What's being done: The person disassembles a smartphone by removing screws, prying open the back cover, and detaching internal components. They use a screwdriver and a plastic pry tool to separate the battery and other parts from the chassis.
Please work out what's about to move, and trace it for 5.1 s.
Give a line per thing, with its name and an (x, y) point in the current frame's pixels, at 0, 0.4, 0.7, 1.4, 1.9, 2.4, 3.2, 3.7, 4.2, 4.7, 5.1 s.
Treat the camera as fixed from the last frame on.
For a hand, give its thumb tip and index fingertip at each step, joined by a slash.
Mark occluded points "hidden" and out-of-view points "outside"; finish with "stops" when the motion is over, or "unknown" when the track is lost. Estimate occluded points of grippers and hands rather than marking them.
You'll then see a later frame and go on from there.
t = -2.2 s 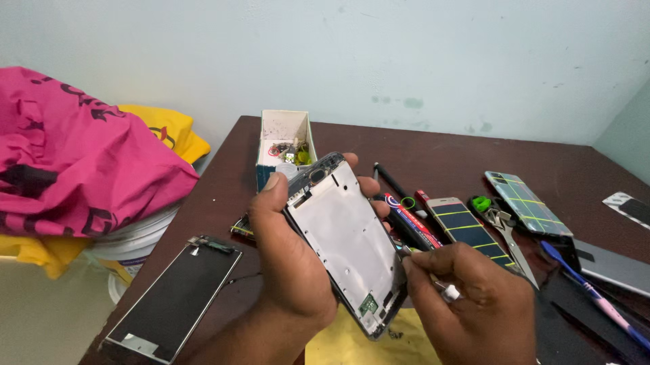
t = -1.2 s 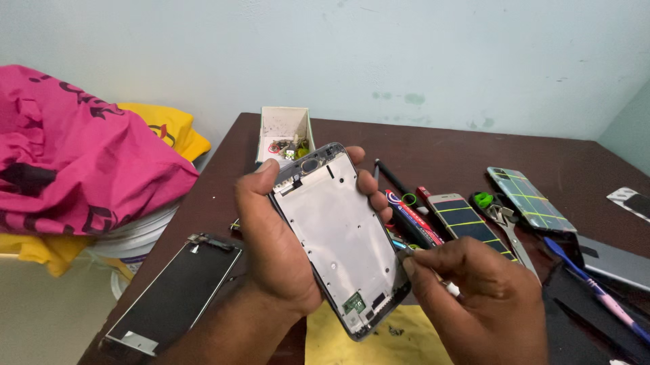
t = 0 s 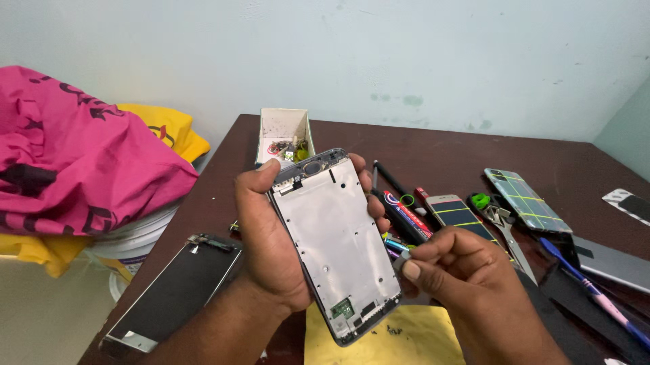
smartphone chassis with yellow-edged battery: (332, 247) (335, 249) (334, 247) (338, 255) (340, 259) (330, 243) (349, 268) (347, 268) (375, 287) (386, 293) (388, 297)
silver phone midframe plate: (335, 245) (338, 247) (337, 245) (341, 253) (348, 257) (336, 241) (356, 268) (356, 268) (387, 290) (400, 296) (401, 301)
thin metal pry blade: (401, 262) (400, 266) (397, 265) (405, 269) (407, 271) (406, 272) (401, 301) (415, 287) (434, 268) (454, 271) (457, 265)
left hand: (269, 159)/(359, 165) (271, 161)/(361, 168) (270, 160)/(357, 167) (274, 160)/(366, 171) (278, 161)/(378, 186) (261, 151)/(357, 168) (311, 180)/(379, 205) (310, 174)/(370, 179) (350, 206)/(400, 212) (369, 214)/(417, 226) (380, 218)/(424, 236)
right hand: (412, 264)/(416, 264) (412, 274)/(419, 269) (406, 281)/(414, 278) (415, 271)/(425, 270) (416, 272)/(422, 271) (411, 285)/(421, 273) (405, 306)/(415, 293) (422, 298)/(426, 313) (406, 278)/(414, 252) (418, 265)/(425, 247) (415, 265)/(424, 242)

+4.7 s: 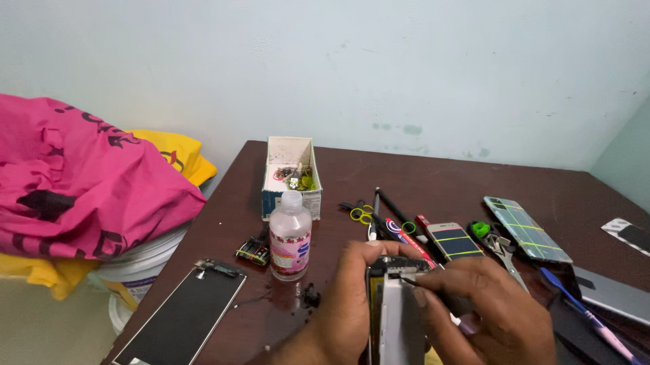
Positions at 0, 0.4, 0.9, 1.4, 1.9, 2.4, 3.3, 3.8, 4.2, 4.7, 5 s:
smartphone chassis with yellow-edged battery: (388, 324) (389, 328) (394, 335) (391, 335) (373, 324) (341, 298) (331, 261) (323, 247) (341, 237) (373, 279) (380, 312)
silver phone midframe plate: (401, 327) (402, 333) (413, 342) (422, 346) (404, 335) (373, 296) (443, 266) (467, 260) (521, 248) (548, 241) (509, 232)
thin metal pry blade: (455, 303) (457, 297) (455, 289) (447, 272) (464, 262) (422, 279) hidden hidden hidden hidden hidden
left hand: (372, 244)/(418, 257) (382, 247)/(425, 267) (402, 260)/(444, 297) (396, 258)/(433, 283) (363, 232)/(412, 253) (309, 204)/(363, 200) (273, 192)/(308, 173) (251, 192)/(286, 166) (283, 185)/(311, 163) (309, 193)/(354, 185) (308, 196)/(405, 219)
right hand: (419, 296)/(426, 279) (417, 296)/(425, 273) (430, 320)/(430, 280) (441, 321)/(444, 300) (450, 302)/(449, 252) (407, 311)/(401, 264) (417, 305)/(424, 239) (439, 304)/(433, 236) (486, 272)/(481, 215) (567, 252)/(537, 206) (490, 259)/(495, 213)

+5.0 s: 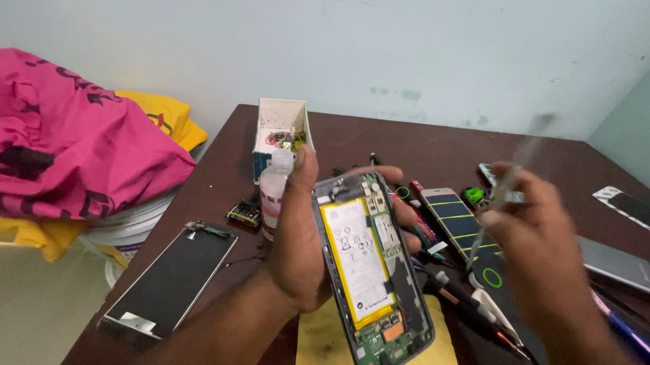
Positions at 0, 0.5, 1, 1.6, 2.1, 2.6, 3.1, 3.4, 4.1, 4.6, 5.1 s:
smartphone chassis with yellow-edged battery: (371, 269) (377, 297) (374, 273) (379, 286) (378, 284) (403, 238) (401, 239) (400, 240) (408, 236) (407, 235) (396, 256)
silver phone midframe plate: (505, 193) (442, 274) (453, 302) stops
small black rubber phone insert: (345, 186) (381, 218) (349, 193) (364, 212) (364, 210) (392, 167) (384, 170) (383, 171) (397, 161) (390, 160) (407, 183)
left hand: (298, 148)/(400, 176) (341, 171)/(433, 217) (312, 160)/(402, 179) (334, 179)/(410, 202) (334, 179)/(410, 203) (376, 207)/(393, 209) (383, 223)/(395, 212) (384, 224)/(395, 213) (404, 243)/(399, 214) (400, 240)/(398, 212) (391, 247)/(405, 223)
right hand: (483, 219)/(491, 175) (417, 289)/(434, 244) (418, 266)/(400, 249) (375, 285)/(366, 276) (377, 286)/(368, 273) (411, 246)/(401, 233) (414, 255)/(404, 242) (410, 253)/(403, 234) (447, 226)/(416, 222) (485, 218)/(432, 220) (463, 224)/(433, 217)

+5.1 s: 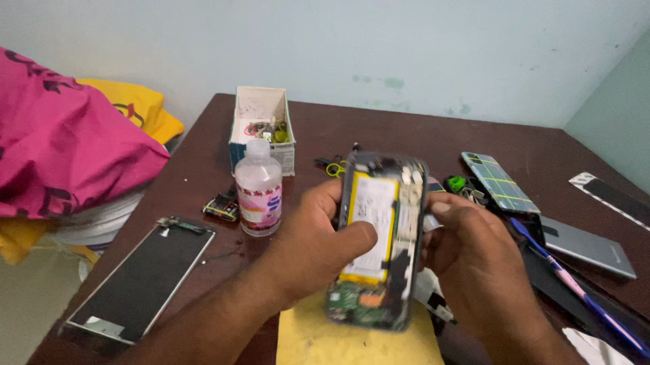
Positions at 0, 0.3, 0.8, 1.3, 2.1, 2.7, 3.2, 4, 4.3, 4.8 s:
smartphone chassis with yellow-edged battery: (378, 241) (373, 277) (374, 279) (365, 281) (361, 284) (365, 291) (369, 297) (362, 279) (362, 272) (363, 268)
thin metal pry blade: (431, 222) hidden hidden hidden (442, 228) (447, 222) (429, 211) (430, 224) (432, 221) (435, 217)
small black rubber phone insert: (389, 166) (417, 215) (414, 221) (405, 220) (403, 220) (404, 225) (403, 227) (393, 206) (389, 199) (389, 196)
left hand: (372, 232)/(387, 207) (383, 249)/(395, 226) (379, 253)/(388, 231) (387, 238)/(391, 223) (390, 239)/(387, 223) (392, 242)/(389, 221) (392, 235)/(389, 233) (383, 211)/(375, 209) (379, 206)/(368, 198) (382, 205)/(395, 212)
right hand: (445, 207)/(416, 201) (450, 201)/(422, 197) (439, 210)/(414, 204) (420, 216)/(405, 208) (416, 233)/(412, 231) (419, 229)/(417, 227) (416, 225)/(406, 223) (439, 205)/(416, 216) (411, 220)/(395, 231) (441, 201)/(418, 209)

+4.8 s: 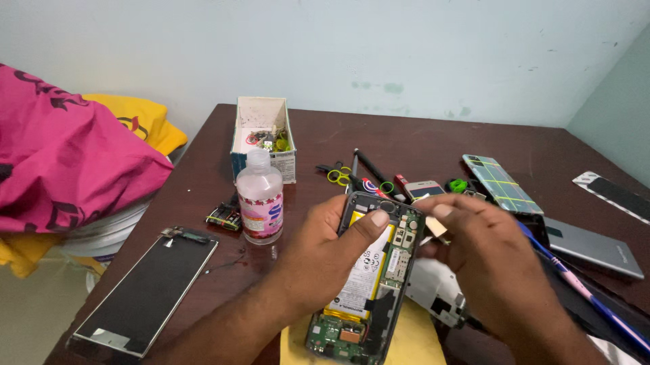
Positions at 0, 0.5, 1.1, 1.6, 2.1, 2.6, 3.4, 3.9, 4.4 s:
smartphone chassis with yellow-edged battery: (365, 279) (353, 268) (354, 271) (354, 273) (355, 274) (354, 276) (352, 286) (348, 290) (348, 292)
thin metal pry blade: (435, 225) (415, 212) (410, 211) (409, 213) (409, 215) (409, 216) (415, 221) (408, 222) (409, 225)
small black rubber phone insert: (387, 206) (371, 195) (378, 201) (378, 202) (379, 201) (379, 201) (375, 212) (377, 218) (378, 219)
left hand: (381, 215)/(394, 222) (366, 202)/(376, 212) (377, 208)/(382, 218) (375, 210)/(381, 219) (374, 209)/(380, 220) (374, 212)/(378, 221) (375, 214)/(387, 225) (376, 226)/(379, 232) (375, 228)/(373, 233)
right hand: (439, 209)/(417, 217) (426, 222)/(421, 209) (415, 224)/(412, 211) (419, 222)/(410, 213) (421, 221)/(413, 219) (420, 221)/(413, 221) (426, 224)/(415, 213) (393, 248)/(393, 234) (386, 252)/(392, 228)

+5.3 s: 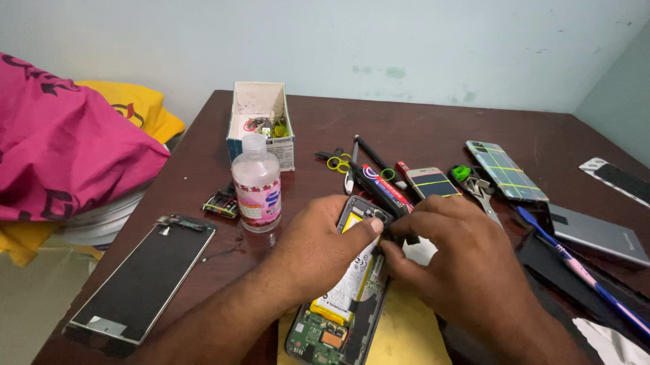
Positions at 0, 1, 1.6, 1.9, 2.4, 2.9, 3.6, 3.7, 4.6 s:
smartphone chassis with yellow-edged battery: (341, 286) (340, 299) (339, 303) (339, 302) (337, 291) (316, 233) (323, 235) (333, 249) (379, 284)
thin metal pry blade: hidden (395, 213) (399, 220) (413, 241) hidden hidden hidden hidden hidden
small black rubber phone insert: (382, 217) (391, 240) (388, 244) (388, 245) (411, 231) hidden hidden hidden hidden
left hand: (379, 223)/(378, 227) (383, 249)/(387, 248) (377, 256)/(382, 259) (374, 256)/(383, 258) (372, 240)/(376, 237) (329, 177)/(339, 178) (334, 177)/(346, 177) (350, 189)/(359, 183) (380, 230)/(383, 210)
right hand: (388, 249)/(393, 230) (394, 266)/(387, 225) (399, 262)/(392, 233) (398, 263)/(405, 243) (420, 244)/(425, 240) (374, 304)/(375, 294) (372, 283)/(366, 273) (414, 236)/(400, 231) (411, 229)/(400, 242)

